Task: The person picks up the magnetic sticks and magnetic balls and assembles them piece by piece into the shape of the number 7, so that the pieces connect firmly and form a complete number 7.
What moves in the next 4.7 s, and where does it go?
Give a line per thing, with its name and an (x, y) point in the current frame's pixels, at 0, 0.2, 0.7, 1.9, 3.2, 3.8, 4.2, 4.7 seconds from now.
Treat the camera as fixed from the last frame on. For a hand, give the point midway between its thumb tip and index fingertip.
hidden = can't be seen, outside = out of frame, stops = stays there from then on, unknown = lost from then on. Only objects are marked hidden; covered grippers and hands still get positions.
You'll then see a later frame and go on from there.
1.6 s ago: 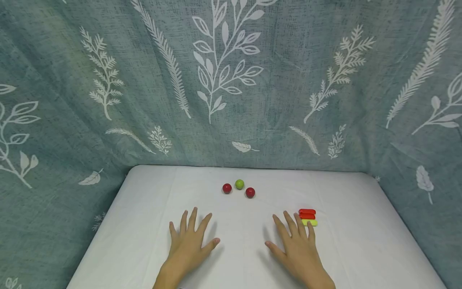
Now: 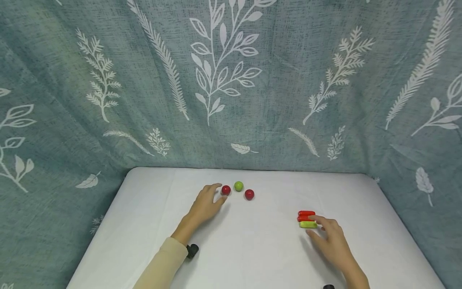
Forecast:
red magnetic ball: (226, 190) (226, 190) (226, 190) (227, 191) (222, 205) (214, 211) (212, 213) (210, 214)
yellow-green magnetic stick: (308, 225) (308, 225) (308, 225) (309, 228) (295, 226) (274, 223) (266, 220) (256, 217)
left hand: (229, 188) (230, 186) (233, 186) (233, 188) (229, 203) (223, 209) (220, 211) (218, 212)
right hand: (310, 221) (311, 221) (311, 221) (311, 225) (297, 223) (276, 221) (268, 218) (259, 215)

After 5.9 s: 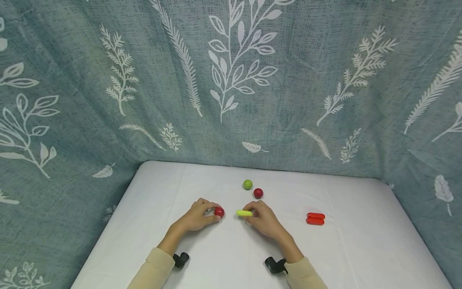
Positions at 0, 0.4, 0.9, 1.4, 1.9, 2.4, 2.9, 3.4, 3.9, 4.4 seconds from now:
yellow-green magnetic stick: (245, 214) (240, 213) (234, 214) stops
right hand: (249, 212) (243, 212) (238, 213) (237, 213) (238, 213) (238, 213) (244, 205) (253, 184) stops

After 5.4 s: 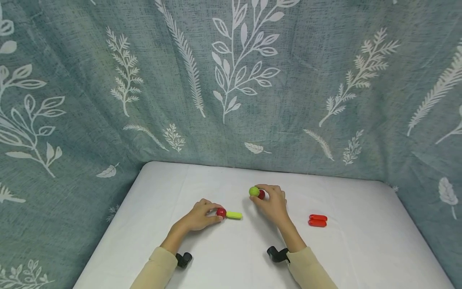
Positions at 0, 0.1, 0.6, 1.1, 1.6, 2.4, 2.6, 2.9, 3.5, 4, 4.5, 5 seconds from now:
green magnetic ball: (254, 192) (254, 194) (254, 206) (250, 214) (248, 216) stops
right hand: (257, 190) (258, 193) (257, 204) (254, 212) (252, 214) (251, 215) (254, 213) (263, 213) (280, 216) (301, 221) (315, 219) (321, 220)

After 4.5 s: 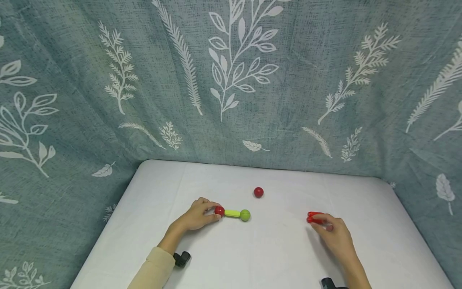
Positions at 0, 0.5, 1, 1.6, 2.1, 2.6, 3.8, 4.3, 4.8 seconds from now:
red magnetic stick: (315, 221) (316, 221) (316, 222) (313, 222) (294, 224) (280, 224) (247, 230) (240, 230) (239, 230)
right hand: (313, 216) (320, 217) (319, 220) (315, 221) (297, 223) (283, 223) (252, 231) (244, 232) (244, 232)

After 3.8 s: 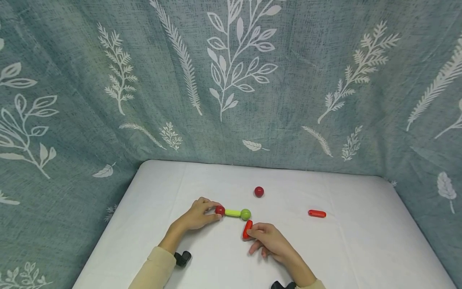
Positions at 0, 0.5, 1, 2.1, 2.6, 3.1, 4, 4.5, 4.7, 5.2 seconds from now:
red magnetic stick: (248, 230) (240, 230) (240, 230) (227, 246) (225, 249) stops
right hand: (252, 230) (245, 231) (245, 232) (231, 247) (231, 250) (231, 248) (270, 226) (304, 215) (315, 209) (321, 206)

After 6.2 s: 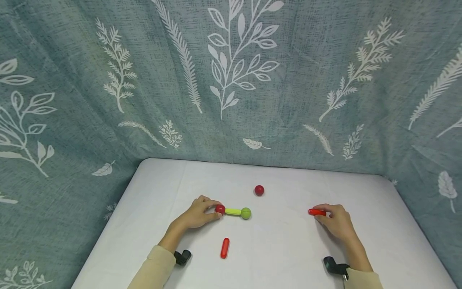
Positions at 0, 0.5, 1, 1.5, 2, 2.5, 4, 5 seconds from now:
red magnetic stick: (317, 213) (312, 212) (303, 212) (296, 213) (290, 213) (278, 215) (242, 228) (242, 226)
right hand: (317, 210) (312, 210) (303, 209) (299, 208) (294, 208) (282, 212) (248, 225) (247, 225)

